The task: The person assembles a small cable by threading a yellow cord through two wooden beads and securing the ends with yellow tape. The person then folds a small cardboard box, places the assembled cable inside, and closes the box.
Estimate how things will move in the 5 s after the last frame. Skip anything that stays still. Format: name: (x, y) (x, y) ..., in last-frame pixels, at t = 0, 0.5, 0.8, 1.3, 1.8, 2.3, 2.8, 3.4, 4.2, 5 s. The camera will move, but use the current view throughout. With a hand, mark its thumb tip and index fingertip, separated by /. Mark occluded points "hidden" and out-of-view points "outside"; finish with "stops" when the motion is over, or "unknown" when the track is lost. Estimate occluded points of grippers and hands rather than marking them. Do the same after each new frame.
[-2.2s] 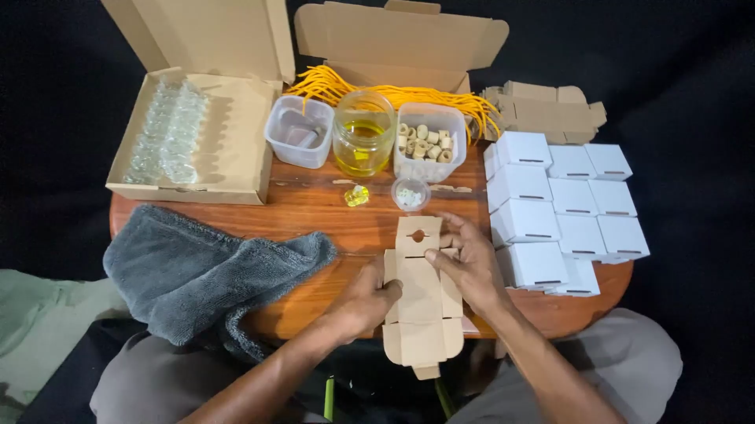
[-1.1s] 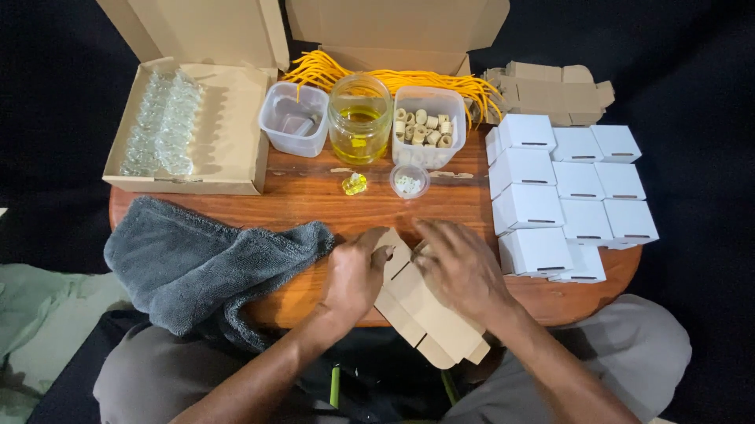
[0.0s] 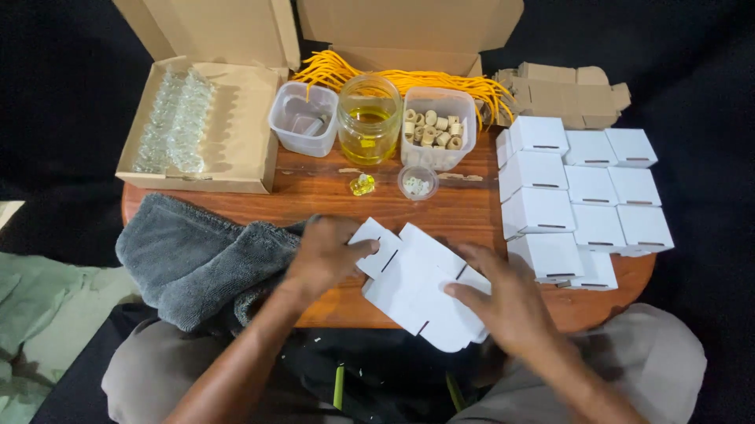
flat die-cut cardboard box blank: (422, 284) (416, 280) (426, 265) (444, 252) (420, 263) (419, 261) (427, 267) (424, 286) (425, 296) (434, 300)
left hand: (375, 245)/(362, 254) (378, 247)/(364, 255) (382, 242)/(383, 238) (386, 235)/(376, 198) (395, 240)/(386, 212) (393, 244)/(391, 223) (398, 238)/(392, 203) (413, 250)/(411, 233) (421, 254)/(419, 228) (423, 259)/(421, 240)
right hand: (449, 289)/(458, 246) (433, 383)/(426, 286) (406, 339)/(398, 281) (507, 273)/(503, 255) (446, 251)/(451, 227) (450, 257)/(448, 222) (452, 239)/(450, 213) (452, 236)/(449, 225) (447, 243)/(453, 217) (449, 246)/(445, 232)

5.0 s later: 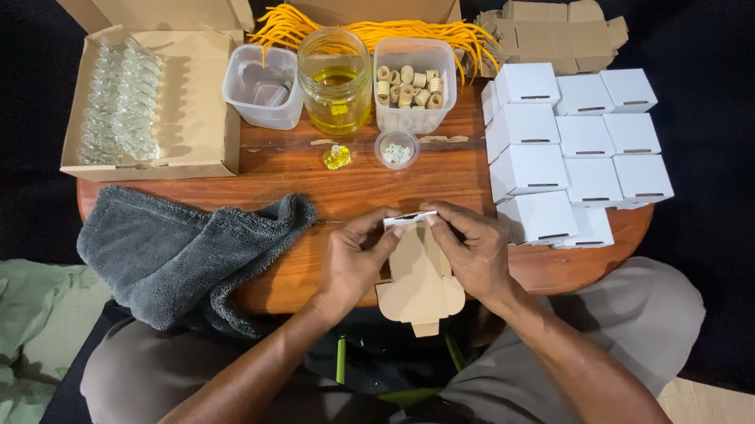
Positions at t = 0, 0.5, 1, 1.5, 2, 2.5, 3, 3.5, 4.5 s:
flat die-cut cardboard box blank: (419, 274) (427, 284) (413, 254) (412, 250) (406, 242) (404, 239) (436, 255) (438, 263) (562, 35)
left hand: (405, 232)/(402, 212) (403, 232)/(408, 209) (407, 232)/(409, 206) (403, 227)/(403, 199) (392, 219)/(390, 212) (389, 217)/(384, 211) (405, 250)/(411, 194) (386, 221)/(399, 226) (369, 202)/(384, 211)
right hand: (431, 217)/(426, 202) (422, 224)/(411, 199) (405, 276)/(405, 203) (397, 261)/(400, 201) (395, 259)/(395, 200) (390, 258)/(393, 199) (459, 209)/(451, 187) (449, 219)/(449, 207) (435, 71)/(417, 68)

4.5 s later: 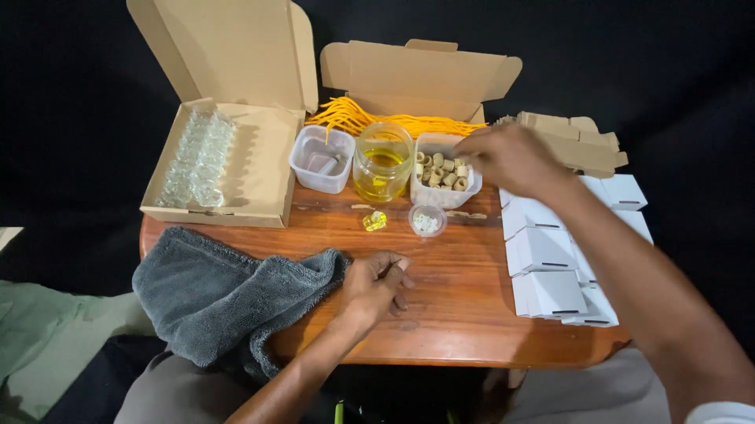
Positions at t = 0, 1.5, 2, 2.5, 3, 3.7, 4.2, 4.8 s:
wooden bead cap: hidden (422, 274) (422, 277) (406, 257) (391, 254) (397, 258) (417, 274) (426, 282)
yellow cord: hidden hidden hidden (452, 51) (479, 279) (497, 287) (495, 281) (501, 277)
left hand: (402, 263)/(414, 273) (426, 272)/(424, 270) (427, 276)/(428, 269) (408, 260)/(409, 250) (389, 253)/(395, 245) (395, 259)/(400, 248) (416, 277)/(419, 261) (426, 287)/(432, 265)
right hand: (467, 161)/(452, 157) (401, 127)/(393, 117) (364, 124)/(363, 118) (460, 54)/(456, 62) (435, 297)/(431, 294) (453, 410)/(456, 364) (433, 302)/(428, 292) (447, 287)/(441, 279)

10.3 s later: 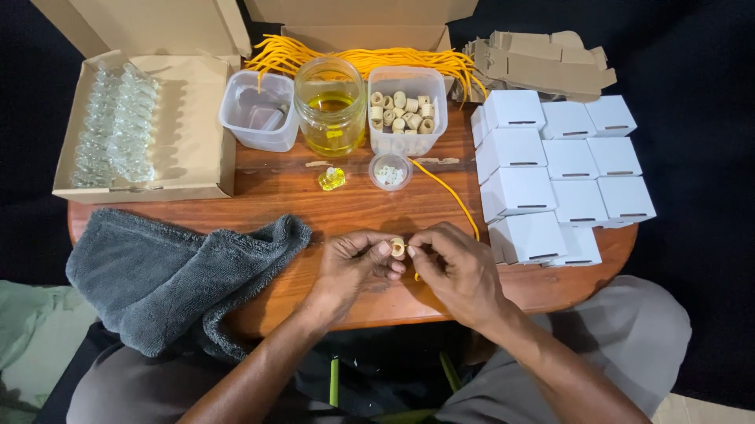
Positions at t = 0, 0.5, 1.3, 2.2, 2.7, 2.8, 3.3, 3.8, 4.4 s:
left hand: (390, 245)/(399, 239) (387, 242)/(398, 238) (388, 245)/(397, 235) (392, 260)/(407, 241) (394, 260)/(406, 245) (394, 261)/(405, 245) (396, 263)/(406, 248) stops
right hand: (416, 250)/(414, 245) (411, 250)/(409, 253) (409, 251)/(411, 251) (409, 270)/(410, 262) (411, 271)/(411, 263) (411, 271)/(411, 263) (411, 275)/(414, 264) (410, 275)/(413, 267) (411, 274)/(418, 270)

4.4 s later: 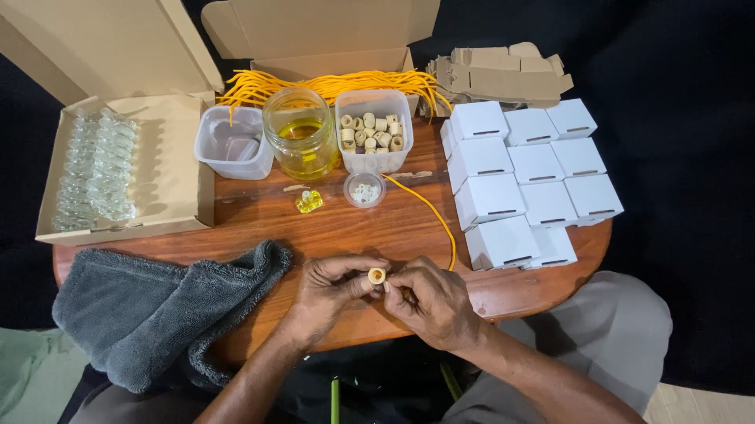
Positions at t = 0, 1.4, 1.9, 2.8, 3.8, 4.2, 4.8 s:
wooden bead cap: (376, 276) (362, 256) (365, 264) (362, 257) (368, 264) stops
left hand: (378, 282)/(385, 266) (366, 261)/(365, 242) (365, 258)/(375, 245) (362, 261)/(365, 241) (375, 276)/(368, 252) (373, 272)/(368, 251) (375, 269)/(373, 249)
right hand: (387, 288)/(395, 283) (397, 258)/(399, 259) (380, 267)/(378, 267) (382, 267)/(382, 269) (387, 269)/(391, 274) stops

